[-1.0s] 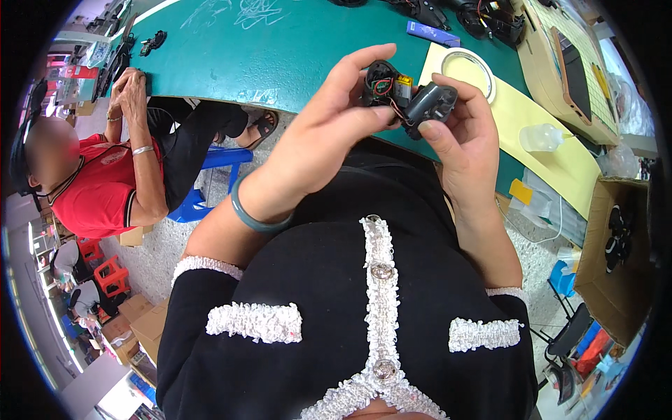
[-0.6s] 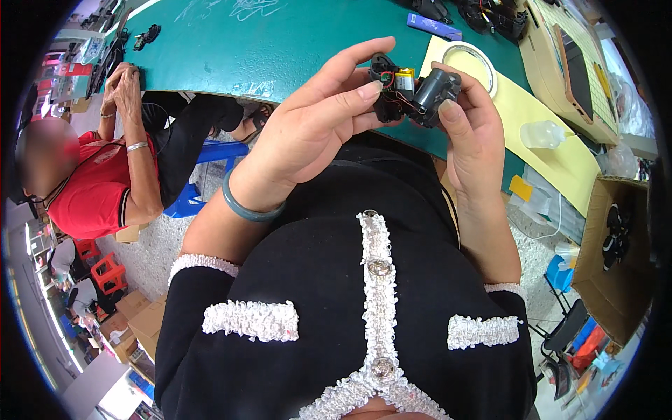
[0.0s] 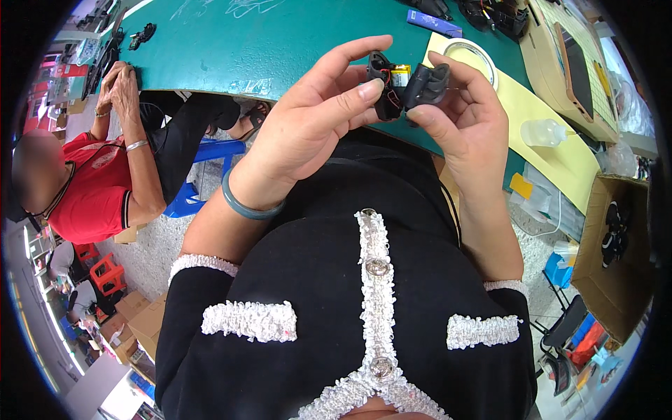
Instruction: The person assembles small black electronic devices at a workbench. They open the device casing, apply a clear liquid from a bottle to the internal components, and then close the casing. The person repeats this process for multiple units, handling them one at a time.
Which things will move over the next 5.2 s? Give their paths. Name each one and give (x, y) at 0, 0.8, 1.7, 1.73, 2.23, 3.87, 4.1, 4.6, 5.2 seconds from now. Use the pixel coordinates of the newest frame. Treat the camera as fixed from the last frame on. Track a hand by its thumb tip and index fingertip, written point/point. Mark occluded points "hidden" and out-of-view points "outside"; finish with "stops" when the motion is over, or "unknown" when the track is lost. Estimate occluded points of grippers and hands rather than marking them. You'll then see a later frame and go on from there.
small black electronic device: (406, 86) (404, 89) (411, 127) (412, 127) (428, 141) (408, 138) (403, 138) (400, 123) (406, 124)
left hand: (370, 81)/(386, 42) (392, 112)/(393, 44) (390, 163)/(395, 83) (390, 165)/(396, 84) (406, 151)/(423, 96) (393, 157)/(403, 103) (389, 157)/(401, 104) (379, 148)/(384, 101) (392, 163)/(392, 124)
right hand: (406, 111)/(430, 59) (387, 131)/(418, 61) (382, 177)/(431, 86) (382, 178)/(432, 88) (376, 188)/(424, 73) (395, 159)/(425, 105) (395, 156)/(422, 104) (400, 134)/(418, 93) (407, 140)/(423, 97)

